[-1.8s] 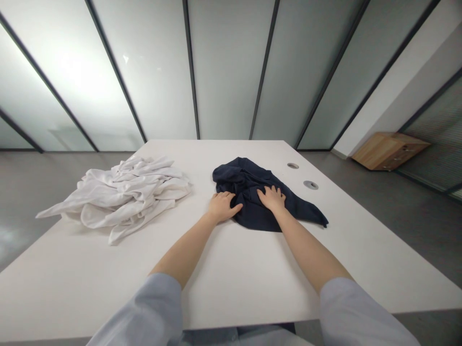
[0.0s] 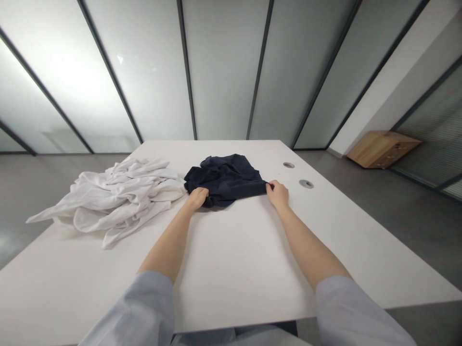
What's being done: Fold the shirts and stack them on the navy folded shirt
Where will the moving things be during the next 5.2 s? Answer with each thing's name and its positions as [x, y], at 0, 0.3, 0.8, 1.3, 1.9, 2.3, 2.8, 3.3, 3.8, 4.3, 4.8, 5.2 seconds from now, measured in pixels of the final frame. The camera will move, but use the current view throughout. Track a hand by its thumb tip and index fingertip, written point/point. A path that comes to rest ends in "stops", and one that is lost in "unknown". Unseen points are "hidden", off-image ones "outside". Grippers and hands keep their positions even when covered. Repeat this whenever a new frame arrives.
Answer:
navy short-sleeved shirt: [227, 180] [226, 185] [228, 188] [228, 187] [229, 194] [229, 197] [232, 200] [232, 208] [235, 230] [232, 232] [234, 233] [234, 236]
left hand: [205, 191]/[208, 199] [210, 201]/[207, 197] [218, 195]/[212, 185] [218, 197]/[213, 191] [216, 192]/[213, 194] [220, 200]/[213, 189] [223, 207]/[214, 195] [222, 201]/[219, 191] [227, 199]/[218, 189] [192, 174]/[196, 174] [220, 194]/[218, 185] [224, 199]/[218, 189]
right hand: [267, 185]/[266, 186] [269, 176]/[269, 173] [282, 188]/[279, 186] [248, 193]/[248, 192] [256, 187]/[253, 189] unknown

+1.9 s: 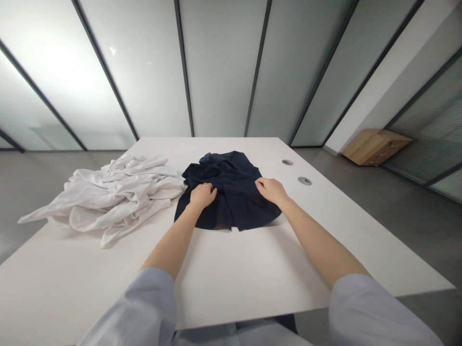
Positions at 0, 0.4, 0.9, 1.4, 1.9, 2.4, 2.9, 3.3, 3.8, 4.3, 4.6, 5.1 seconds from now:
navy short-sleeved shirt: [230, 191] [230, 194] [232, 198] [232, 206] [236, 227] [233, 229] [234, 230] [235, 233] [234, 239] [231, 230] [234, 233] [236, 233]
left hand: [216, 190]/[213, 192] [220, 197]/[213, 186] [223, 204]/[214, 192] [222, 199]/[219, 189] [227, 197]/[218, 187] [192, 172]/[195, 171] [220, 191]/[218, 182] [224, 197]/[218, 187] [221, 188]/[219, 179] [220, 172]/[219, 159] [224, 191]/[220, 182] [216, 191]/[210, 184]

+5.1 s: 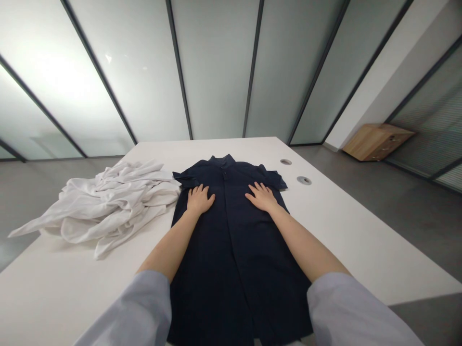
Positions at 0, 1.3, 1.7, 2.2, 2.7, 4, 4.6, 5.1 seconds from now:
left hand: [214, 195]/[208, 187] [216, 197]/[207, 188] [217, 195]/[207, 186] [213, 195]/[209, 189] [213, 195]/[209, 189] [213, 195]/[209, 189] [199, 189]/[197, 181] [172, 171]/[174, 170]
right hand: [246, 194]/[249, 185] [248, 195]/[251, 188] [247, 193]/[250, 185] [255, 188]/[254, 185] [274, 176]/[284, 180] [247, 192]/[251, 183] [248, 191]/[250, 184] unknown

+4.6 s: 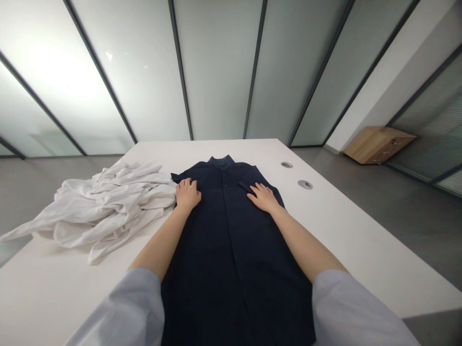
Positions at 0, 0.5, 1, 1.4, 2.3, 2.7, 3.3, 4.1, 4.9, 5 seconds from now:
navy short-sleeved shirt: [232, 240] [232, 240] [234, 240] [233, 240] [233, 240] [233, 240] [232, 243] [233, 249] [232, 252] [232, 253]
left hand: [198, 191]/[196, 183] [171, 173]/[173, 172] [213, 195]/[213, 189] [210, 192]/[204, 184] unknown

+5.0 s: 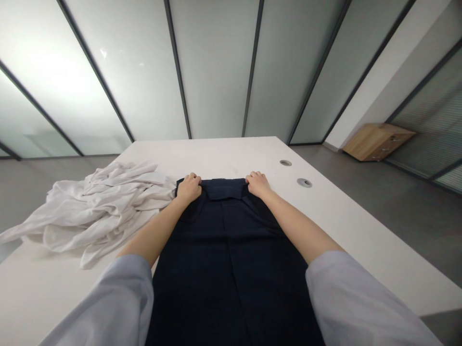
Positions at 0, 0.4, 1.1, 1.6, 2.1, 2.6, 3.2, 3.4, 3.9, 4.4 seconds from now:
navy short-sleeved shirt: [231, 254] [230, 253] [232, 246] [230, 234] [229, 214] [228, 211] stops
left hand: [199, 185]/[202, 183] [212, 192]/[204, 184] [219, 189]/[210, 180] [222, 196]/[212, 187] [219, 187]/[210, 179] [215, 195]/[205, 186] [206, 204]/[199, 193] [206, 204]/[199, 194] [206, 205]/[201, 204] [200, 214]/[200, 206]
right hand: [249, 182]/[245, 182] [234, 190]/[240, 182] [231, 192]/[240, 182] [231, 185]/[239, 176] [232, 193]/[239, 184] [233, 192]/[239, 183] [242, 202]/[246, 192] [243, 202]/[246, 193] [246, 203]/[248, 202] [249, 217]/[248, 207]

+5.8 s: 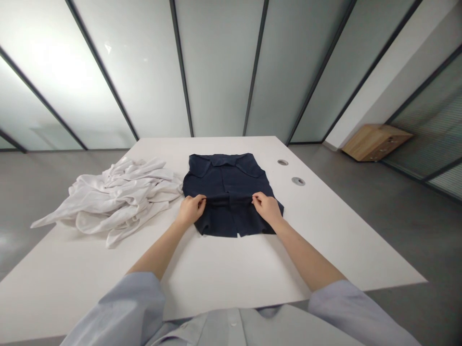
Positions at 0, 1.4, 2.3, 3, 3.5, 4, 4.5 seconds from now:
left hand: [204, 200]/[206, 198] [193, 196]/[194, 200] [206, 196]/[199, 188] [191, 180]/[187, 173] [189, 178]/[189, 174] [191, 179]/[191, 178] [189, 174]/[186, 175]
right hand: [254, 198]/[251, 197] [266, 196]/[262, 200] [255, 194]/[261, 186] [264, 180]/[266, 175] [267, 179]/[264, 174] [260, 181]/[259, 175] [266, 176]/[265, 175]

